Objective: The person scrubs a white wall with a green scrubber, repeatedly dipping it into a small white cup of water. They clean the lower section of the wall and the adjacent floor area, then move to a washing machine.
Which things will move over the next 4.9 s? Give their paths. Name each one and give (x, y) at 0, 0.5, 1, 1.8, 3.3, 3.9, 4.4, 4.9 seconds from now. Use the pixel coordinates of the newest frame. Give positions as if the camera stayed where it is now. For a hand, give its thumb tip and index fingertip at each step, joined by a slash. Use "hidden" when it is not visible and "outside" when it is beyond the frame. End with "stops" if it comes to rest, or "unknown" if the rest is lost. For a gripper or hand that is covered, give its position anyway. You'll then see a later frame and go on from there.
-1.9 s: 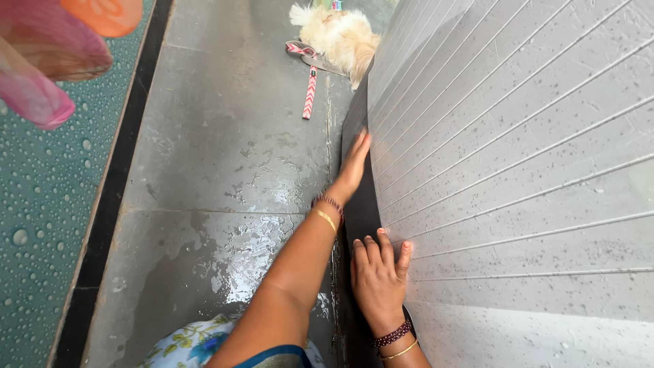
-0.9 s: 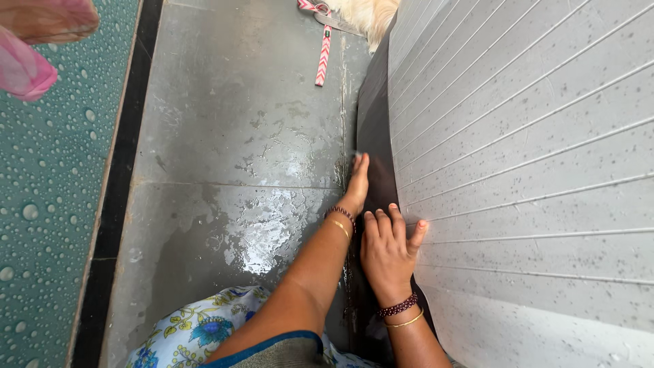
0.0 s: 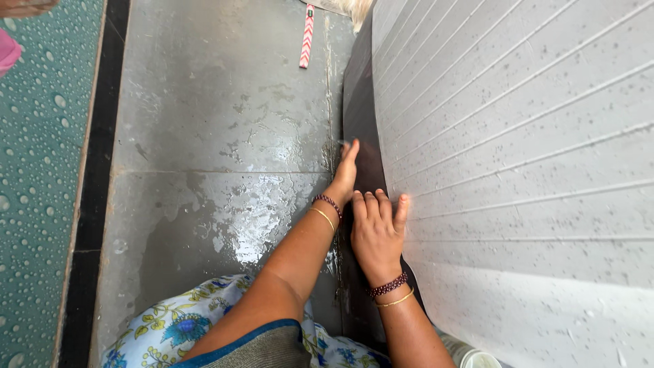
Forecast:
green scrubber pad: (343, 146) (355, 119) (406, 112) (416, 144) (355, 191) (420, 199) (454, 242) (576, 252)
left hand: (357, 139)/(350, 136) (361, 126)/(359, 119) (399, 97)/(401, 96) (417, 179)/(403, 141) (375, 192)/(357, 188) (430, 215)/(408, 179) (460, 330)/(461, 261) (520, 320)/(570, 290)
right hand: (362, 208)/(360, 191) (356, 231)/(352, 216) (361, 233)/(358, 225) (417, 223)/(424, 187) (380, 250)/(387, 228) (492, 292)/(499, 263) (485, 299)/(492, 271) (490, 348)/(494, 350)

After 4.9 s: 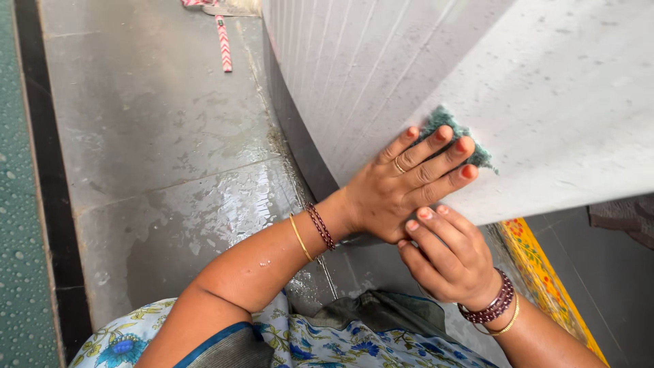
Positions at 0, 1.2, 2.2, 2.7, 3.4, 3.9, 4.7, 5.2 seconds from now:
small white plastic cup: (460, 281) (460, 281) (460, 281) (460, 281) (495, 270) (541, 207) outside hidden
left hand: (433, 213)/(459, 172) (453, 241)/(457, 232) (452, 238)/(459, 229) (430, 313)/(463, 280) (487, 296)/(493, 269) (564, 222)/(568, 190) outside unknown
right hand: (406, 242)/(405, 240) (457, 273)/(462, 267) (471, 304)/(464, 292) (460, 328)/(447, 311) (456, 283)/(456, 255) (511, 217)/(509, 204) (532, 184)/(528, 189) unknown

